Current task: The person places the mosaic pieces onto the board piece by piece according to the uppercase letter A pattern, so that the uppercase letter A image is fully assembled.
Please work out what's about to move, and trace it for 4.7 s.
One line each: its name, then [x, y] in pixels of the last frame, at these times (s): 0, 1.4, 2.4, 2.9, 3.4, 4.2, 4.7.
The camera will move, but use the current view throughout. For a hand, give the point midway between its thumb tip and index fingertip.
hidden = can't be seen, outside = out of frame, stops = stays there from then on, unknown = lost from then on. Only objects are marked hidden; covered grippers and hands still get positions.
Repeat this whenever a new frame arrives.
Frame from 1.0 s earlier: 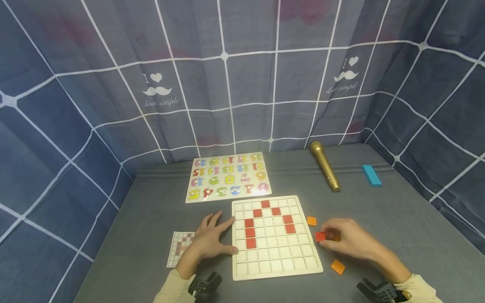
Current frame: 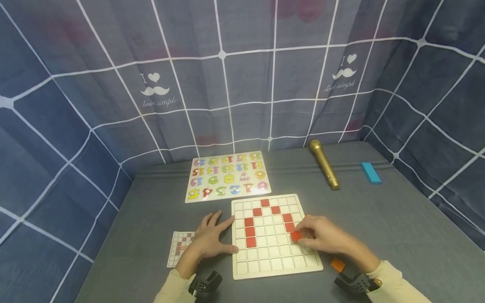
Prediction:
right hand: [296, 241] [294, 240] [294, 242] [329, 223] [316, 224] [316, 224] [313, 221]

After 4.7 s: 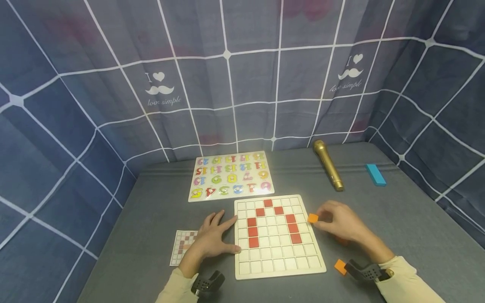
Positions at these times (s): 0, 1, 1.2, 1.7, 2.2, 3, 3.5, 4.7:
orange square mosaic tile: [313, 218] [308, 219] [307, 219] [304, 220] [298, 221] [280, 229] [265, 231] [262, 231]
right hand: [316, 222] [312, 224] [311, 224] [308, 225] [301, 226] [283, 233] [268, 235] [265, 235]

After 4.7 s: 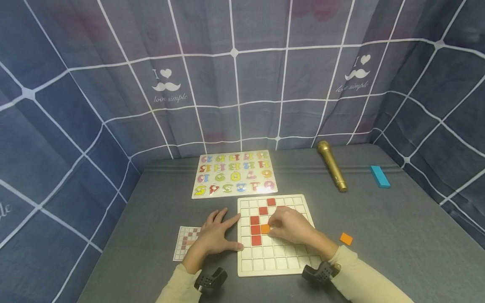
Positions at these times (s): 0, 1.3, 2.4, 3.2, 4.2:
orange square mosaic tile: [346, 239] [346, 239] [344, 235] [322, 226] [310, 226]
right hand: [268, 233] [343, 243] [345, 240] [325, 233] [314, 232]

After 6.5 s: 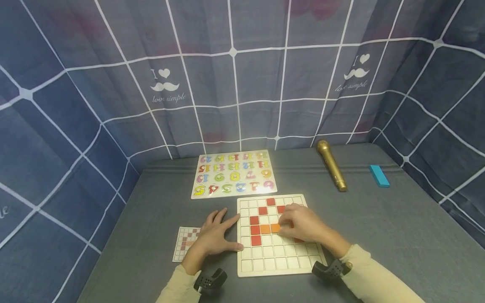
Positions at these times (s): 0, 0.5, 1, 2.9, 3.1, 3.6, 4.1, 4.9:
orange square mosaic tile: hidden hidden hidden [346, 264] [346, 258] [345, 251] [345, 252] [315, 230]
right hand: [278, 232] [278, 232] [279, 233] [346, 270] [346, 264] [348, 258] [346, 259] [319, 234]

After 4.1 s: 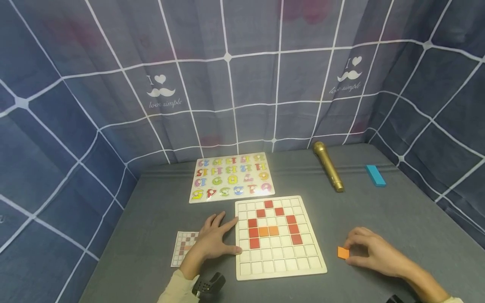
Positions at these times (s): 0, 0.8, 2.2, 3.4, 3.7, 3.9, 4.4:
orange square mosaic tile: [343, 252] [312, 231] [284, 229] stops
right hand: [345, 260] [317, 235] [286, 233] stops

